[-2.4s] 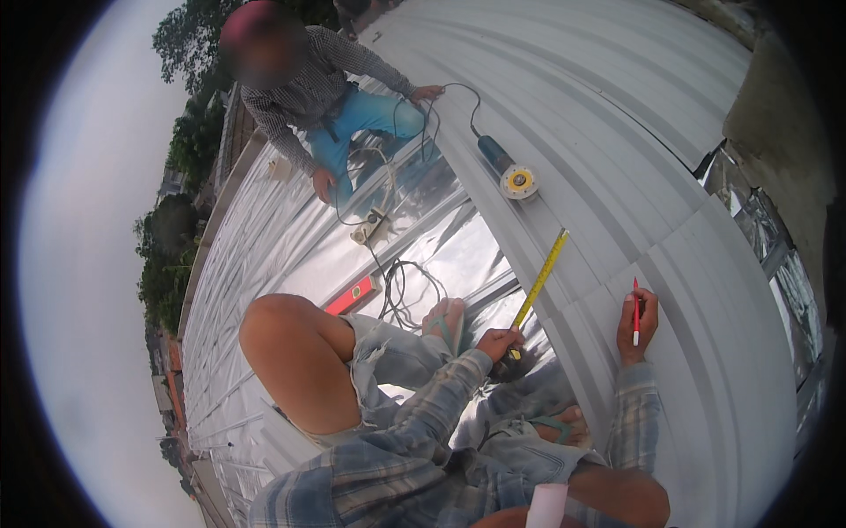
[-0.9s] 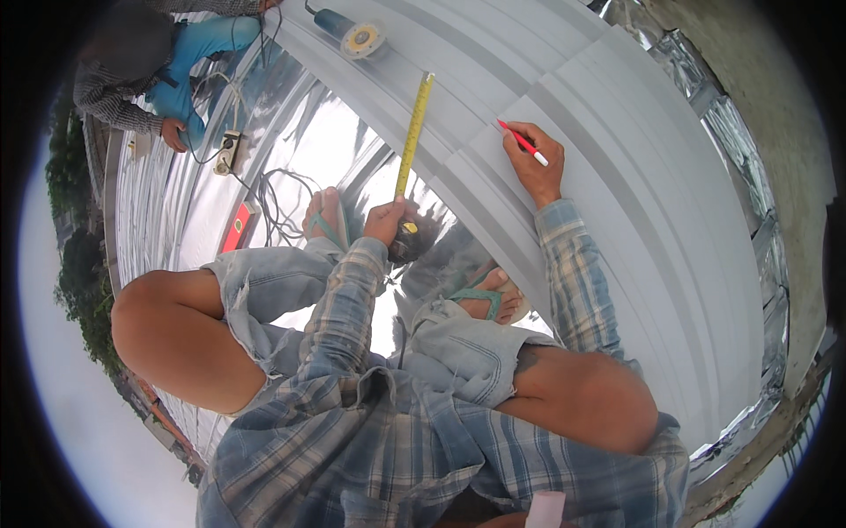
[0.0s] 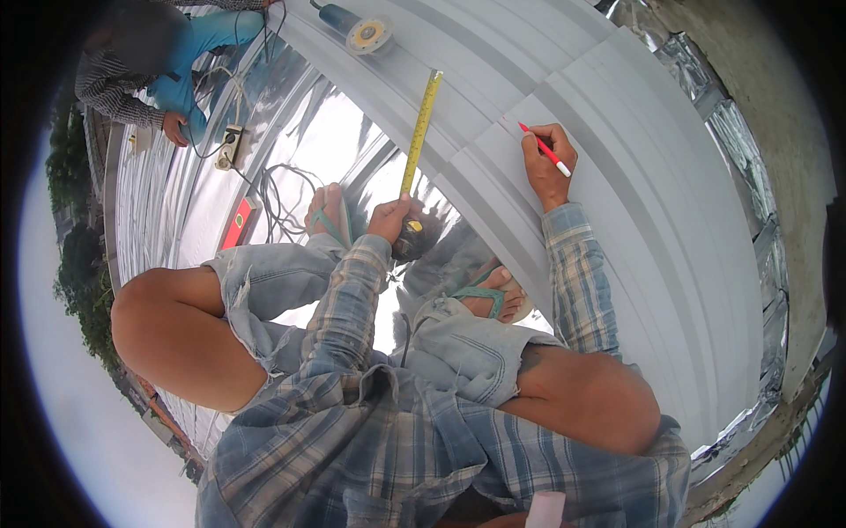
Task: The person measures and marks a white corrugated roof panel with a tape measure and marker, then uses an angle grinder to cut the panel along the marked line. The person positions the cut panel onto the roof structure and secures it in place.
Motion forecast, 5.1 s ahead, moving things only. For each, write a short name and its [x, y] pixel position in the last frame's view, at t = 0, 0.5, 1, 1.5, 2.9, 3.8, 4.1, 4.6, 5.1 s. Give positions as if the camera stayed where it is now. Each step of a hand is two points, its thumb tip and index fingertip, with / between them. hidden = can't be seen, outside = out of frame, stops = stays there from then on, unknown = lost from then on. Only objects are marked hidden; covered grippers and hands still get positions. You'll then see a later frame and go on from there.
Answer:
yellow and black tape measure: [415, 235] [415, 234] [411, 234] [421, 231] [418, 226] [416, 231] [417, 238] [390, 232] [396, 223]
red marker pen: [545, 149] [530, 152] [529, 151] [553, 146] [559, 153] [594, 121] [595, 125] [570, 131] [579, 143]
left hand: [407, 195]/[417, 212] [407, 195]/[418, 210] [411, 197]/[420, 208] [414, 193]/[424, 206] [411, 183]/[425, 193] [459, 187]/[458, 214] [447, 196]/[452, 208] [396, 186]/[402, 207] [386, 173]/[398, 199]
right hand: [531, 134]/[534, 134] [520, 141]/[523, 137] [522, 139]/[525, 133] [535, 129]/[536, 120] [548, 135]/[546, 125] [578, 98]/[594, 85] [578, 102]/[590, 96] [548, 112]/[558, 102] [561, 124]/[569, 114]

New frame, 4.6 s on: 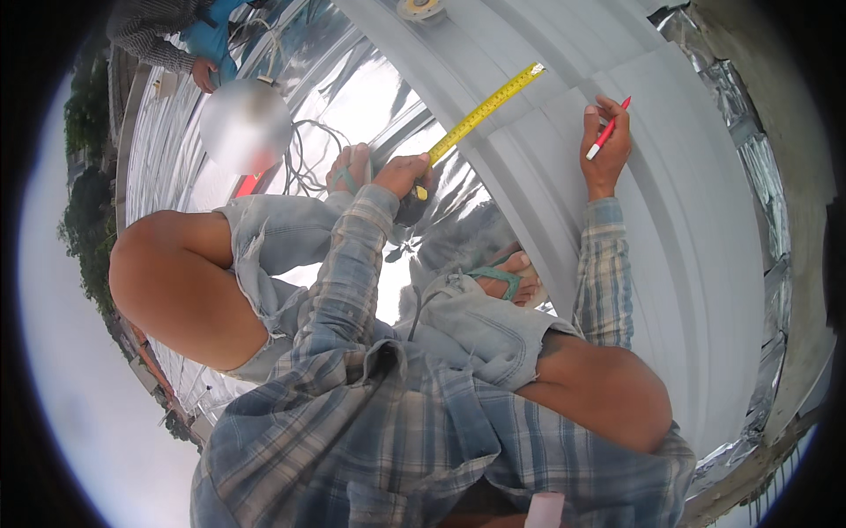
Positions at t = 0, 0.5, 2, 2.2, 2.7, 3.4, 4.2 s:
yellow and black tape measure: [412, 201] [419, 193] [423, 153] [413, 150] stops
red marker pen: [608, 129] [616, 143] [633, 162] [634, 164] [625, 161] [601, 136] [571, 113]
white marker cap: hidden hidden hidden hidden hidden [483, 55] [530, 77]
left hand: [426, 155]/[429, 177] [417, 142]/[425, 170] [417, 121]/[396, 111] [369, 62]/[355, 42] unknown
right hand: [590, 108]/[600, 100] [601, 121]/[610, 112] [619, 137]/[626, 128] [628, 140]/[633, 132] [635, 140]/[626, 122] [599, 119]/[594, 110] [590, 115]/[561, 103]

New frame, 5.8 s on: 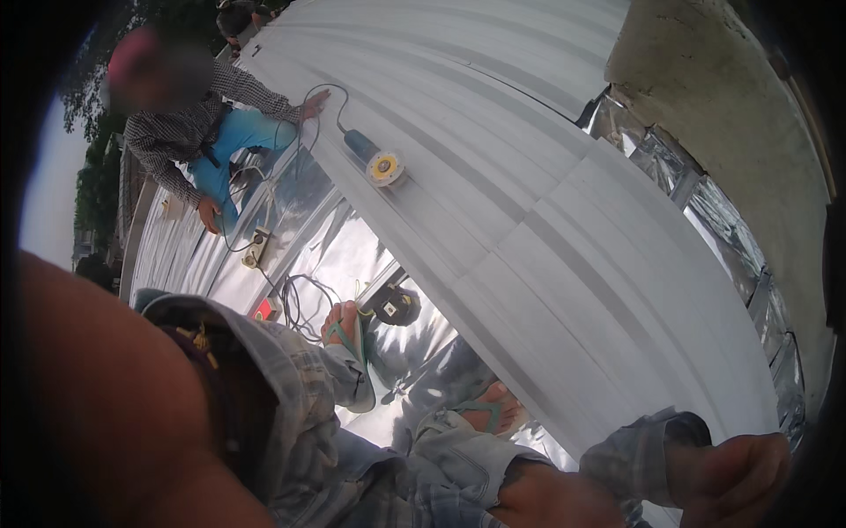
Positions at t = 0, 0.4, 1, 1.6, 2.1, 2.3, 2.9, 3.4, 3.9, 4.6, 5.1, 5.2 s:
white corrugated roof panel: [628, 310] [628, 310] [640, 389] [673, 361] [722, 338] [742, 354] outside outside outside outside outside outside

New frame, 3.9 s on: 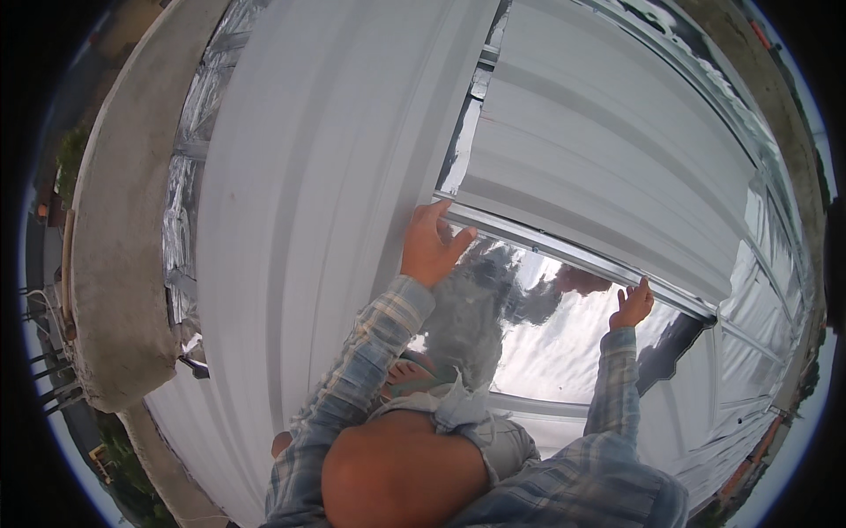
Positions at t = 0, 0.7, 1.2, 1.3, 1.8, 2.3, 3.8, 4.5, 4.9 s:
white corrugated roof panel: [608, 152] [647, 195] [643, 185] [643, 187] [642, 231] [625, 220] [647, 192] stops
blue angle grinder: [313, 486] [313, 486] [313, 486] [313, 486] [313, 486] [313, 486] [313, 486] [314, 487] outside
small white corrugated panel offcut: [685, 393] [685, 393] [685, 393] [685, 393] [685, 393] [672, 427] hidden hidden hidden
left hand: [474, 234]/[444, 199] [485, 177]/[473, 175] [510, 202]/[492, 203] [487, 181]/[476, 184] [471, 210]/[461, 214] [459, 221]/[454, 220] [245, 385]/[248, 381] [316, 476]/[316, 483] outside
right hand: [646, 279]/[643, 283] [662, 270]/[658, 270] [690, 282]/[686, 275] [697, 282]/[696, 272] [631, 357]/[646, 350] [618, 402]/[625, 401] [521, 228]/[528, 233] [254, 344]/[265, 327] [503, 490]/[512, 454]

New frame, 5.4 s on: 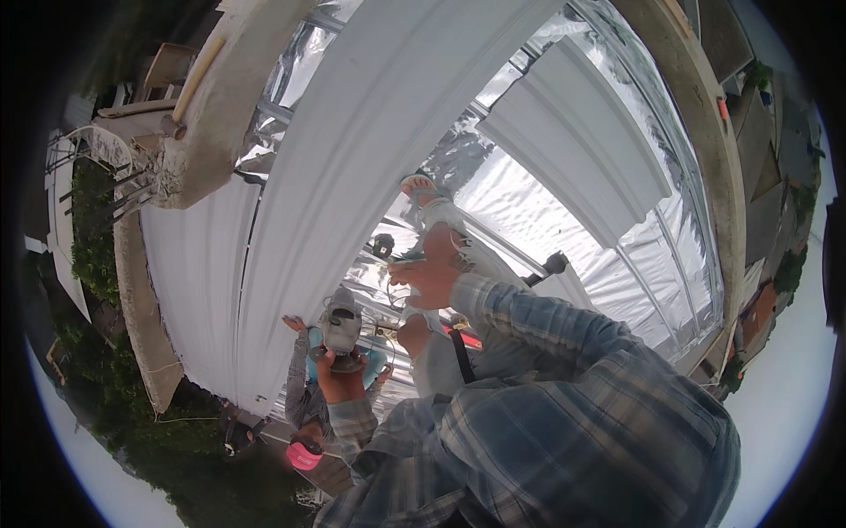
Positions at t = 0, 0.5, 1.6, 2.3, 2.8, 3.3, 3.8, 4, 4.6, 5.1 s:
blue angle grinder: [342, 341] [378, 351] [344, 350] [440, 201] [433, 226] [448, 200] [505, 258] [593, 313] [596, 210] [633, 235]
left hand: [330, 353]/[328, 337] [366, 394]/[344, 350] [346, 351]/[337, 350] [414, 237]/[399, 233] [424, 263]/[408, 258] [441, 236]/[422, 231] [482, 285]/[465, 289] [580, 329]/[555, 332] [616, 219]/[605, 219] [634, 244]/[617, 236]
right hand: [410, 299]/[396, 282] [392, 360]/[369, 328] [624, 312]/[636, 300] [584, 139]/[596, 132] [578, 143]/[590, 132] [576, 146]/[589, 134] [584, 151]/[582, 133] [584, 151]/[582, 134] [589, 150]/[589, 128] [597, 149]/[595, 128]

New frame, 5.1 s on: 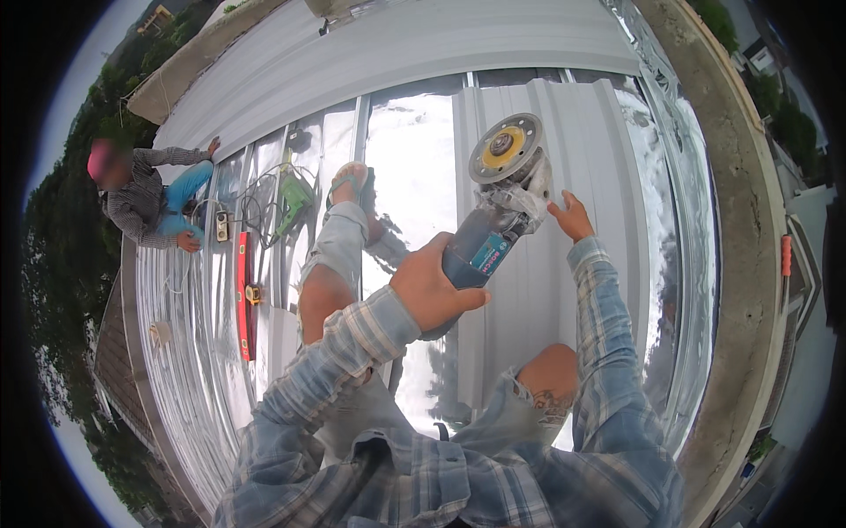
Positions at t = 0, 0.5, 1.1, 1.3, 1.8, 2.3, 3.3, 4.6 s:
blue angle grinder: [489, 238] [776, 166] [551, 231] [533, 181] [522, 119] [515, 109] [515, 111] [532, 131]
left hand: [481, 296]/[457, 253] [681, 197]/[694, 120] [552, 300]/[534, 274] [492, 248]/[461, 236] [484, 283]/[457, 263] [480, 274]/[451, 267] [478, 275]/[454, 273] [484, 271]/[460, 267]

